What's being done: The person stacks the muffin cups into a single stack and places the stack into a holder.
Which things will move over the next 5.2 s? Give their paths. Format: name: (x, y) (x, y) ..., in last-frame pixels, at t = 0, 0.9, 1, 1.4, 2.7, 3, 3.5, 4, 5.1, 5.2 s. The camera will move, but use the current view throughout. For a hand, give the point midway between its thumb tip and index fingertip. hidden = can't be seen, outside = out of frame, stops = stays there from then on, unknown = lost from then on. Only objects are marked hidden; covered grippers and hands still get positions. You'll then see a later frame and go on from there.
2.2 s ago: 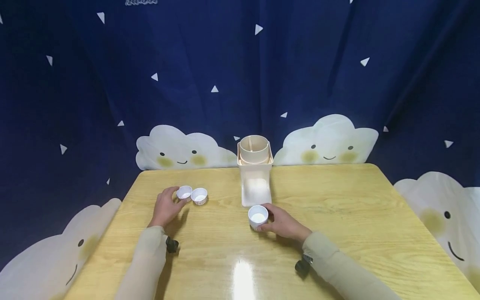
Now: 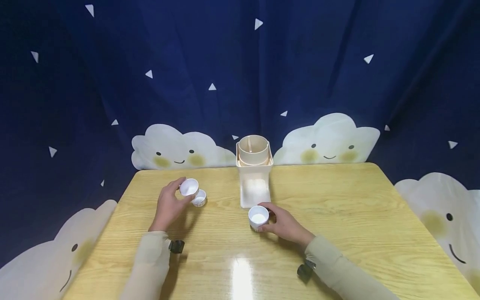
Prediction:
white muffin cup: (189, 188) (244, 202) (249, 204) (256, 209) (259, 216) stops
left hand: (192, 187) (246, 201) (251, 203) (259, 208) (244, 203) (228, 202) (208, 194) (198, 193) (201, 197) (201, 197)

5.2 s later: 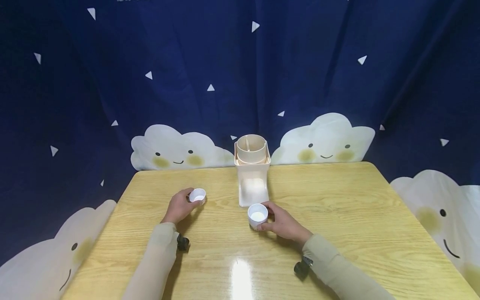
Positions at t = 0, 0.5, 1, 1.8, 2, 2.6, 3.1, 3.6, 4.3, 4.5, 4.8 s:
white muffin cup: (197, 197) (206, 193) (227, 194) (253, 207) (256, 209) (257, 213) (257, 213) (268, 213) (273, 213) (276, 210) (289, 189)
stack of white muffin cups: (257, 217) (257, 216) (257, 216) (258, 219) (258, 219) (257, 217) (257, 217) (269, 216) (273, 216) (276, 214) (290, 193)
left hand: (200, 196) (209, 193) (230, 194) (255, 206) (258, 209) (260, 212) (245, 199) (249, 201) (257, 208) stops
right hand: (259, 217) (259, 217) (258, 217) (258, 217) (258, 217) (258, 217) (257, 216) (266, 216) (272, 216) (276, 211) (289, 191)

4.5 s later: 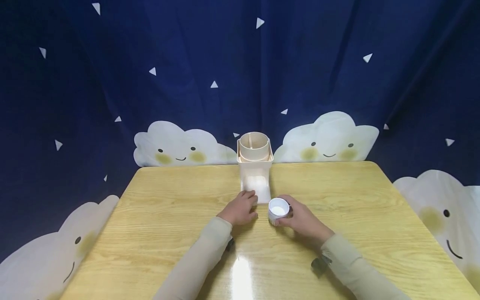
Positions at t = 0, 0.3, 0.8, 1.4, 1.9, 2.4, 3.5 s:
white muffin cup: (278, 208) (292, 187) (299, 149) (268, 121) (255, 129) (253, 134) (250, 138)
stack of white muffin cups: (278, 212) (292, 191) (298, 153) (266, 126) (255, 134) (253, 137) (250, 140)
right hand: (278, 209) (291, 189) (300, 151) (268, 123) (256, 131) (254, 137) (255, 137)

